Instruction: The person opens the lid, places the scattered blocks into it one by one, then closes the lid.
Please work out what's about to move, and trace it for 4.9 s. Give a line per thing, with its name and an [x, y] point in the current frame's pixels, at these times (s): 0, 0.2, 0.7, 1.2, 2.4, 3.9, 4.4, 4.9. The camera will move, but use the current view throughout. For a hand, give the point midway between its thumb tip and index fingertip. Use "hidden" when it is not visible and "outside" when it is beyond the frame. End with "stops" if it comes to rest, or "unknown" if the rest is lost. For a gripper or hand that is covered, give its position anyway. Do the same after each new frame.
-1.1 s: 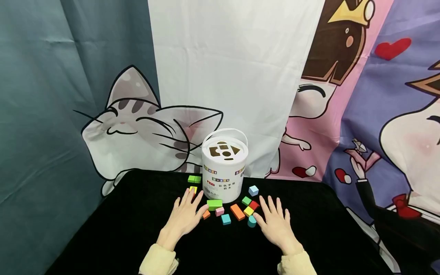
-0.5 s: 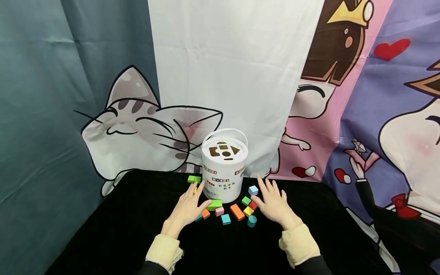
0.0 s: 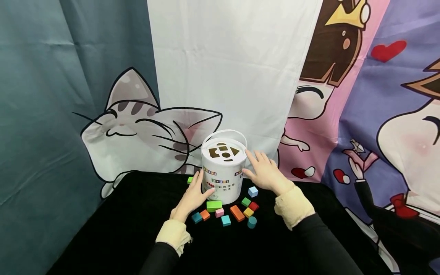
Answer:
white toy bucket: [223, 176] [223, 176] [223, 176] [223, 176] [223, 175] [207, 168] [189, 179] [167, 187]
white shape-sorter lid: [224, 152] [224, 152] [224, 152] [224, 152] [222, 152] [204, 140] [186, 150] [160, 159]
left hand: [207, 179] [207, 176] [208, 174] [207, 172] [210, 172] [189, 163] [170, 172] [146, 180]
right hand: [243, 160] [237, 151] [230, 135] [222, 132] [219, 134] [193, 121] [175, 130] [149, 139]

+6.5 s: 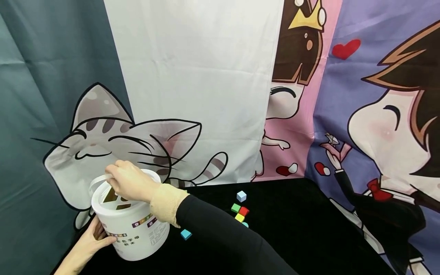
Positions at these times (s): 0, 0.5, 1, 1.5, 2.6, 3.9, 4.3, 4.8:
white shape-sorter lid: [123, 196] [124, 194] [125, 193] [126, 193] [127, 193] [126, 193] [124, 190] [122, 174]
right hand: [104, 179] [109, 182] [130, 168] [145, 165] [154, 186] [153, 181] [146, 173] [146, 156]

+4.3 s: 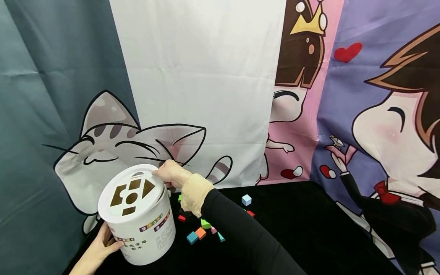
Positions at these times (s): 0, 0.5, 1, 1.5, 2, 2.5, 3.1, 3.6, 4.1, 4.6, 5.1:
white shape-sorter lid: [131, 193] [129, 177] [182, 147] [238, 160] [277, 176] [305, 195] [312, 203] stops
right hand: [153, 176] [153, 160] [193, 139] [247, 157] [283, 178] [310, 205] [310, 220] [308, 218] [291, 214] [262, 217] [245, 226]

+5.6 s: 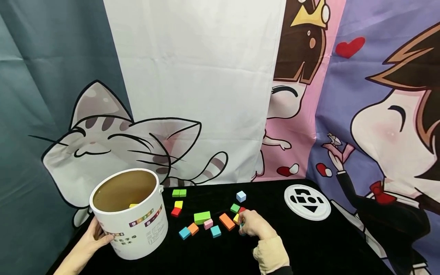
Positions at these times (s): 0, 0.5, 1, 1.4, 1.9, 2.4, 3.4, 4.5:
teal cylinder block: [242, 227] [237, 227] [225, 227] [209, 223] [181, 208] [152, 192] [125, 190] hidden
right hand: [239, 232] [235, 230] [223, 230] [206, 226] [175, 210] [146, 194] [121, 192] [120, 204]

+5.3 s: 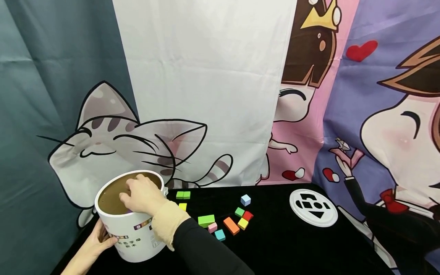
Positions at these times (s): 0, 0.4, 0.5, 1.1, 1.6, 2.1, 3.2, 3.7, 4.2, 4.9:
light blue cube block: [245, 200] [245, 200] [245, 200] [245, 200] [245, 198] [244, 198] [203, 203] [134, 195] [115, 198] [118, 203]
right hand: [120, 193] [154, 183] [178, 180] [240, 191] [241, 201] [243, 199] [200, 201] [134, 195] [113, 198] [115, 205]

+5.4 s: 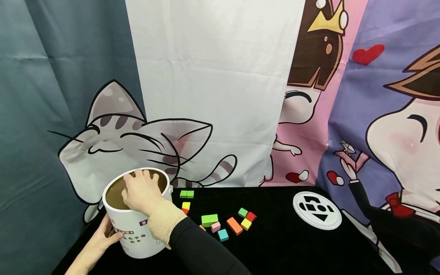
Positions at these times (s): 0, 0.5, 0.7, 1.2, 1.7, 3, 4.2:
yellow cube block: [246, 224] [246, 224] [246, 224] [246, 224] [244, 224] [245, 219] [206, 199]
right hand: [122, 185] [162, 169] [195, 179] [242, 213] [242, 224] [243, 224] [202, 202]

